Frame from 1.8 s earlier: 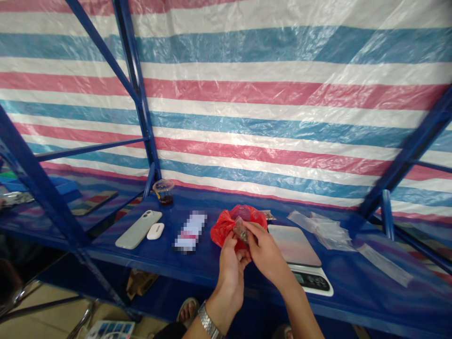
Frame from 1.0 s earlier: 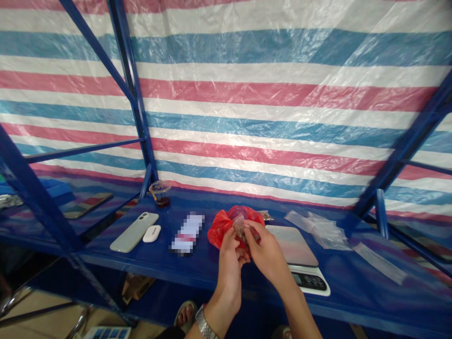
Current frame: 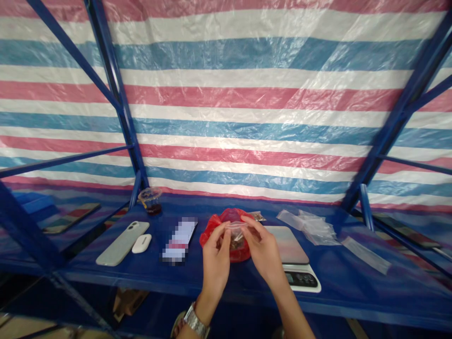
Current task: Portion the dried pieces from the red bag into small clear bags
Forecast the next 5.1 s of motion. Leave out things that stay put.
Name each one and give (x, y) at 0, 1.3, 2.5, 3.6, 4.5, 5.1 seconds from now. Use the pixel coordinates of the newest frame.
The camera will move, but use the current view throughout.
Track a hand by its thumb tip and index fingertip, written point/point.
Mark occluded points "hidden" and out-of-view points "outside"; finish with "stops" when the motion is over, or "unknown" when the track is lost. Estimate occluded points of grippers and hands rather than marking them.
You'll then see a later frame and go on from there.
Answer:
small clear zip bag of dried pieces: (236, 235) (241, 243) (243, 243) (279, 242) (279, 242) (263, 236)
left hand: (232, 229)/(231, 223) (241, 235)/(242, 238) (241, 235)/(239, 233) (238, 240)/(240, 239) (238, 241)/(241, 240) (256, 240)/(258, 248)
right hand: (241, 227)/(240, 218) (241, 233)/(243, 220) (246, 229)/(249, 221) (318, 231)/(313, 227) (304, 230)/(301, 227) (267, 234)/(267, 216)

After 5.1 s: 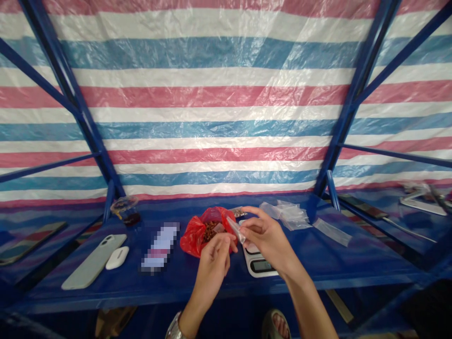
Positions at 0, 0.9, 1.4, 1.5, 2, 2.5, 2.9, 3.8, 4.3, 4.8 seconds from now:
small clear zip bag of dried pieces: (237, 231) (215, 242) (211, 241) (195, 237) (194, 248) (192, 244) (197, 244) (198, 245) (189, 246) (192, 244)
small clear plastic scoop cup: (219, 228) (219, 228) (219, 228) (219, 228) (212, 230) (219, 226) (205, 234) (197, 235) (212, 223) (210, 227)
left hand: (229, 236)/(234, 243) (209, 244)/(209, 256) (217, 239)/(217, 230) (201, 232)/(202, 232) (199, 251)/(196, 250) (200, 239)/(195, 243) (200, 240)/(201, 237) (202, 240)/(201, 235) (193, 241)/(191, 243) unknown
right hand: (239, 228)/(240, 211) (223, 236)/(222, 222) (217, 230)/(215, 225) (218, 227)/(212, 223) (217, 236)/(206, 232) (219, 230)/(210, 224) (209, 241)/(197, 233) (205, 239)/(186, 236) (217, 226)/(206, 221) (212, 229)/(203, 224)

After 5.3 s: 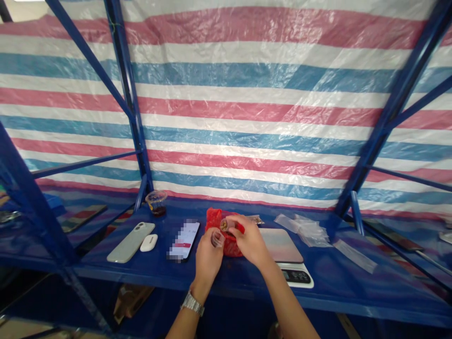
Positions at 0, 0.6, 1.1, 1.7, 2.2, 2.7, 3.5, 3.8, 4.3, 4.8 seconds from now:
small clear zip bag of dried pieces: (217, 240) (218, 238) (217, 238) (216, 234) (236, 235) (250, 242) (248, 242) (249, 243) (249, 242) (279, 242)
left hand: (220, 236)/(222, 235) (221, 237)/(222, 230) (220, 235)/(221, 230) (219, 237)/(216, 223) (238, 232)/(235, 222) (247, 230)/(243, 228) (248, 231)/(248, 232) (251, 232)/(250, 232) (252, 234)/(251, 237) (234, 224)/(238, 221)
right hand: (233, 229)/(224, 222) (230, 236)/(218, 228) (232, 230)/(224, 222) (221, 239)/(221, 240) (244, 227)/(240, 217) (253, 227)/(255, 218) (252, 231)/(251, 217) (252, 230)/(250, 215) (251, 234)/(250, 215) (283, 227)/(281, 221)

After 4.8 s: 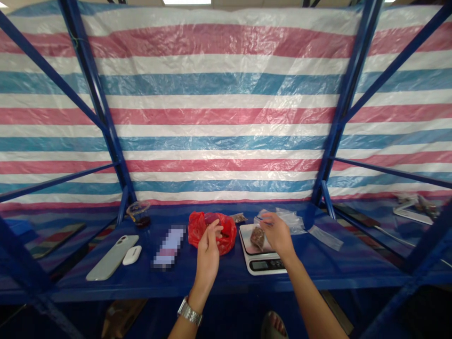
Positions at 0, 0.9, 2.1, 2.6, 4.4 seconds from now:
small clear zip bag of dried pieces: (258, 236) (259, 237) (230, 246) (229, 247) (221, 228)
left hand: (212, 225)/(219, 221) (222, 241)/(230, 239) (232, 239)/(229, 248) (228, 239)/(227, 249) unknown
right hand: (261, 222)/(260, 217) (279, 219)/(277, 221) (225, 248)/(227, 229) (227, 249)/(226, 234) (218, 227)/(214, 219)

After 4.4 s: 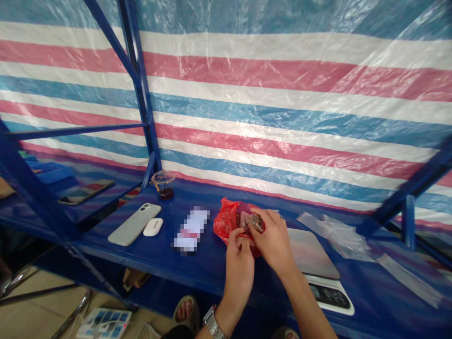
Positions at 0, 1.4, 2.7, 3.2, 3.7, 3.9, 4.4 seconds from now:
small clear zip bag of dried pieces: (254, 222) (247, 228) (256, 245) (256, 246) (253, 244) (255, 245) (298, 248)
right hand: (253, 223)/(249, 211) (250, 236)/(239, 218) (273, 235)/(273, 222) (271, 231)/(272, 220) (270, 232)/(273, 217) (273, 232)/(272, 218) (330, 238)/(328, 232)

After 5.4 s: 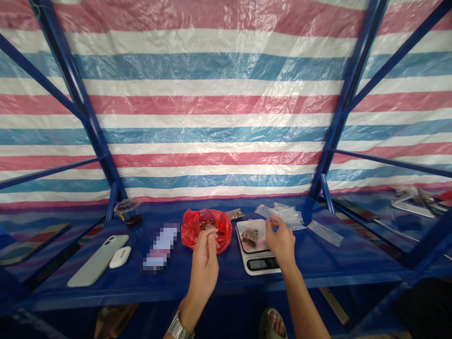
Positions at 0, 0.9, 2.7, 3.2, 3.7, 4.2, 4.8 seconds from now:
small clear zip bag of dried pieces: (251, 236) (199, 242) (197, 245) (193, 241) (197, 239) (198, 241) (194, 240)
small clear plastic scoop cup: hidden hidden (207, 230) (210, 231) (203, 232) (199, 234) (210, 224)
left hand: (213, 235)/(218, 232) (202, 236)/(196, 228) (200, 243)/(199, 238) (198, 241)/(196, 235) (197, 245)/(198, 230) (203, 243)/(196, 226) (198, 240)/(192, 226)
right hand: (268, 221)/(269, 218) (204, 229)/(203, 226) (214, 233)/(204, 229) (215, 235)/(205, 231) (209, 236)/(197, 232) (208, 238)/(193, 234) (215, 229)/(205, 223)

